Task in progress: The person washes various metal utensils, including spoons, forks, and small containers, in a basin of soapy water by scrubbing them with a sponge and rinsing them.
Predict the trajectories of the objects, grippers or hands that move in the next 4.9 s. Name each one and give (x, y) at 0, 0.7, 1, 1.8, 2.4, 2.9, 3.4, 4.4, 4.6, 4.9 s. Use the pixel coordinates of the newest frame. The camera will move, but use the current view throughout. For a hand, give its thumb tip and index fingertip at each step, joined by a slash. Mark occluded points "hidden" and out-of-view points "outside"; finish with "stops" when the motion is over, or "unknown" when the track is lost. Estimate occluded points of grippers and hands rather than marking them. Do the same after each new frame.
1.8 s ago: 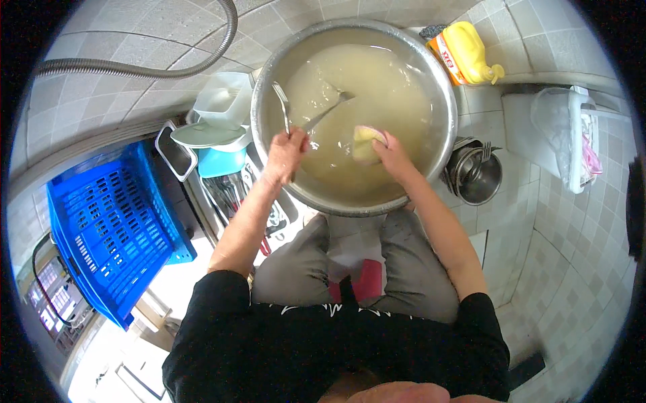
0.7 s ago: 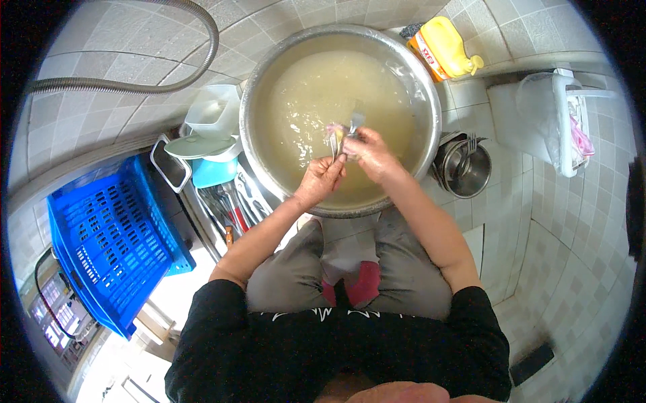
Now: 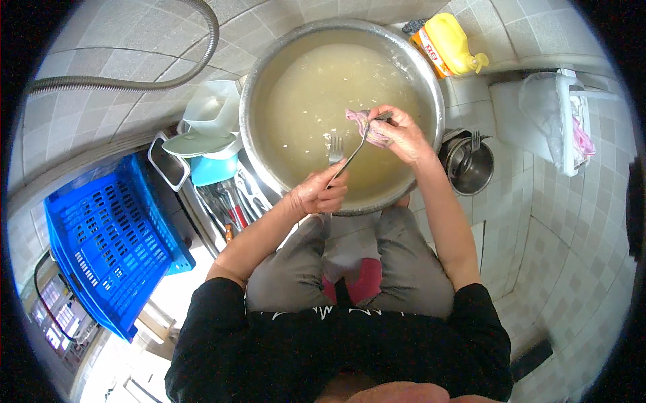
scouring sponge: (374, 130) (391, 125) (387, 136) (364, 167) (368, 162) hidden hidden (363, 140) (355, 149) (379, 129)
pair of metal forks: (342, 162) (343, 136) (345, 110) (470, 149) (462, 144) stops
metal fork: hidden hidden hidden hidden hidden hidden hidden (336, 139) (352, 135) (359, 141)
left hand: (340, 159)/(334, 183) (353, 131)/(368, 135) (357, 100)/(362, 110) (477, 154)/(481, 159) (464, 156)/(454, 129) (314, 125)/(305, 110) (323, 157)/(313, 152) (332, 147)/(331, 152) (344, 149)/(342, 153) (352, 150)/(350, 154)
right hand: (374, 125)/(369, 114) (397, 109)/(391, 109) (385, 127)/(381, 128) (356, 158)/(354, 161) (360, 148)/(356, 151) (398, 114)/(400, 102) (369, 145)/(370, 125) (362, 130)/(360, 132) (351, 135)/(348, 139) (373, 110)/(371, 115)

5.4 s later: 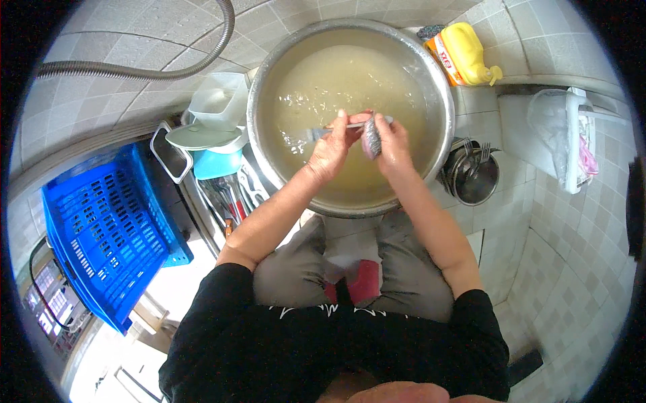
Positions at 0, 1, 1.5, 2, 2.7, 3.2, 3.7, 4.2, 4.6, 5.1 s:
scouring sponge: (371, 138) (373, 136) (373, 135) (376, 143) (392, 133) (396, 139) (382, 155) (385, 155) (363, 167) (376, 161)
metal fork: (348, 127) (325, 138) (308, 137) (319, 122) (340, 139) (353, 130) (358, 130) (328, 89) (487, 175) (476, 167)
metal fork: hidden hidden (363, 131) (332, 133) (341, 142) (358, 139) (377, 142) (336, 89) (490, 176) (480, 166)
left hand: (341, 110)/(364, 114) (337, 128)/(341, 131) (323, 125)/(326, 129) (335, 113)/(339, 122) (346, 123)/(348, 135) (361, 115)/(369, 124) (375, 125)/(377, 129) (330, 68)/(344, 77) (490, 181)/(499, 178) (480, 183)/(484, 163)
right hand: (379, 114)/(375, 115) (376, 133)/(364, 121) (370, 140)/(371, 139) (370, 125)/(367, 132) (388, 110)/(383, 113) (399, 114)/(387, 123) (371, 137)/(368, 138) (374, 162)/(379, 155) (358, 175)/(362, 168) (364, 165)/(369, 163)

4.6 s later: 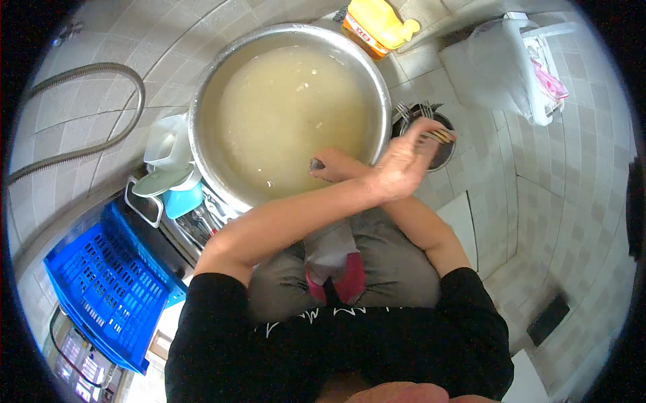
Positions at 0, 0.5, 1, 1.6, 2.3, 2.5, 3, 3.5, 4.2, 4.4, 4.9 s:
scouring sponge: (317, 164) (328, 155) (346, 115) (311, 130) (322, 123) (337, 117) (318, 128) (341, 90) (339, 107) (345, 101) (316, 143)
pair of metal forks: hidden hidden hidden hidden (294, 157) (282, 162) (267, 138) (296, 150) (305, 122) (282, 118) (284, 123)
left hand: (434, 140)/(444, 134) (436, 146)/(435, 123) (413, 161)/(421, 115) (270, 142)/(256, 127) (302, 161)/(285, 147) (283, 153)/(279, 154) (268, 132)/(280, 141) (300, 146)/(304, 158) (290, 143)/(293, 117) (288, 133)/(287, 123) (292, 126)/(298, 125)
right hand: (314, 174)/(318, 166) (317, 162)/(323, 159) (338, 110)/(344, 109) (311, 133)/(308, 118) (316, 128)/(312, 117) (327, 110)/(334, 99) (315, 122)/(317, 117) (333, 91)/(337, 85) (335, 93)/(336, 95) (346, 86)/(339, 90) (299, 137)/(310, 140)

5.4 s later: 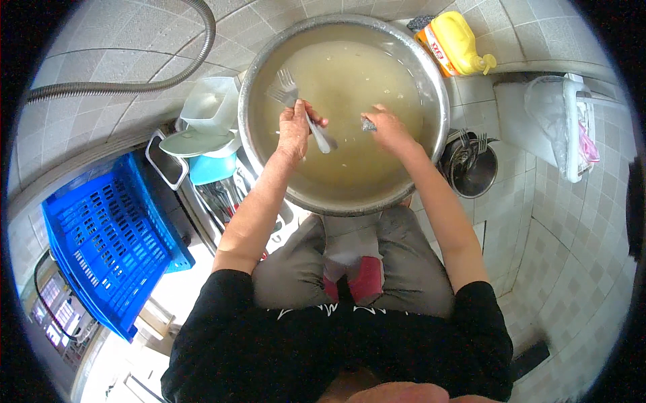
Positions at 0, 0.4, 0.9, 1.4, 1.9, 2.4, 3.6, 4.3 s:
scouring sponge: (368, 125) (368, 128) (367, 133) (348, 153) (383, 126) (368, 119) (376, 122) (358, 149)
pair of metal forks: (302, 113) (301, 121) (304, 128) (321, 123) (311, 118) (335, 134) (329, 133) (316, 101)
metal fork: hidden hidden (367, 111) (341, 119) (305, 113) (339, 131) (348, 129) (344, 117)
left hand: (304, 102)/(312, 108) (314, 110)/(315, 111) (318, 115)/(321, 117) (339, 113)/(340, 115) (325, 115)/(322, 116) (353, 133)/(349, 138) (349, 129)/(355, 133) (336, 89)/(338, 95)
right hand: (364, 134)/(362, 123) (366, 144)/(363, 140) (367, 139)/(362, 131) (345, 158)/(335, 149) (382, 131)/(390, 132) (360, 117)/(355, 123) (375, 114)/(373, 112) (350, 147)/(347, 143)

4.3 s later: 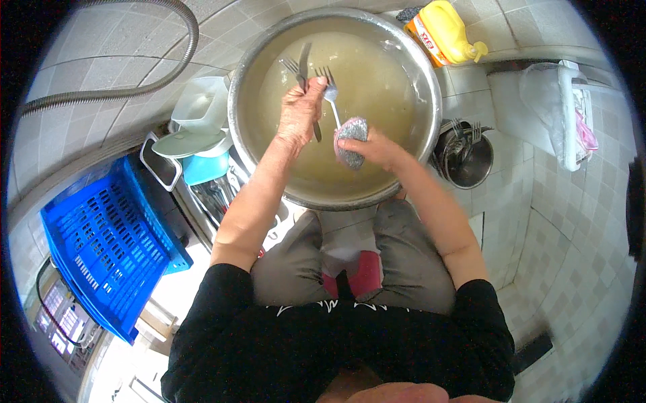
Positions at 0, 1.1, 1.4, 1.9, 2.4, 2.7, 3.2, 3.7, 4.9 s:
scouring sponge: (351, 142) (344, 158) (348, 155) (388, 114) (364, 131) (358, 131) (373, 131) (353, 124) (348, 131)
pair of metal forks: (307, 96) (465, 158) (462, 145) stops
metal fork: (335, 110) (470, 159) (467, 142) hidden hidden hidden hidden hidden hidden
metal fork: hidden hidden hidden hidden hidden hidden (319, 141) (331, 114) (334, 122)
left hand: (326, 82)/(329, 88) (480, 164)/(486, 164) (470, 170)/(467, 146) (356, 124)/(356, 112) (324, 147)/(315, 142) (314, 155)/(311, 153) (321, 137)/(322, 142) (328, 122)/(331, 129) (329, 104)/(337, 113)
right hand: (343, 140)/(340, 136) (343, 169)/(349, 165) (345, 167)/(348, 165) (380, 119)/(388, 116) (357, 137)/(367, 129) (353, 126)/(356, 127) (370, 128)/(374, 129) (353, 118)/(347, 127) (343, 140)/(343, 140)

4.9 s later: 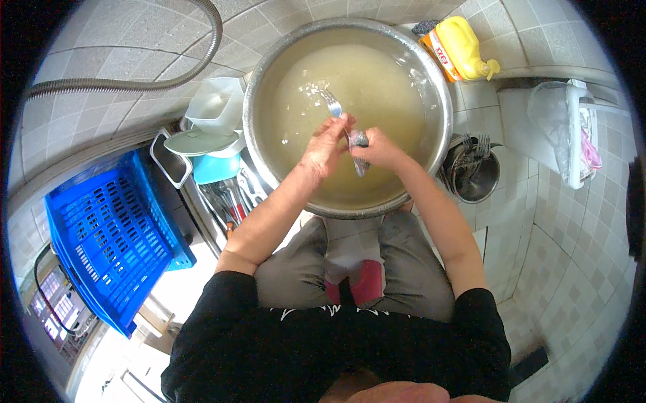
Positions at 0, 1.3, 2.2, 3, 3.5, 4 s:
scouring sponge: (357, 141) (352, 135) hidden (377, 129) (371, 132) (395, 114)
metal fork: (345, 131) (344, 121) (314, 124) (330, 135) (350, 132) (356, 146)
metal fork: hidden hidden hidden (360, 124) (358, 138) (361, 140)
left hand: (341, 113)/(349, 122) (343, 99)/(360, 98) (321, 103)/(326, 106) (346, 116)/(348, 122) (360, 127)/(363, 139) (366, 145)/(361, 150)
right hand: (352, 150)/(353, 150) (348, 126)/(346, 127) (368, 147)/(355, 139) (362, 137)/(365, 136) (372, 108)/(363, 117) (395, 94)/(388, 104)

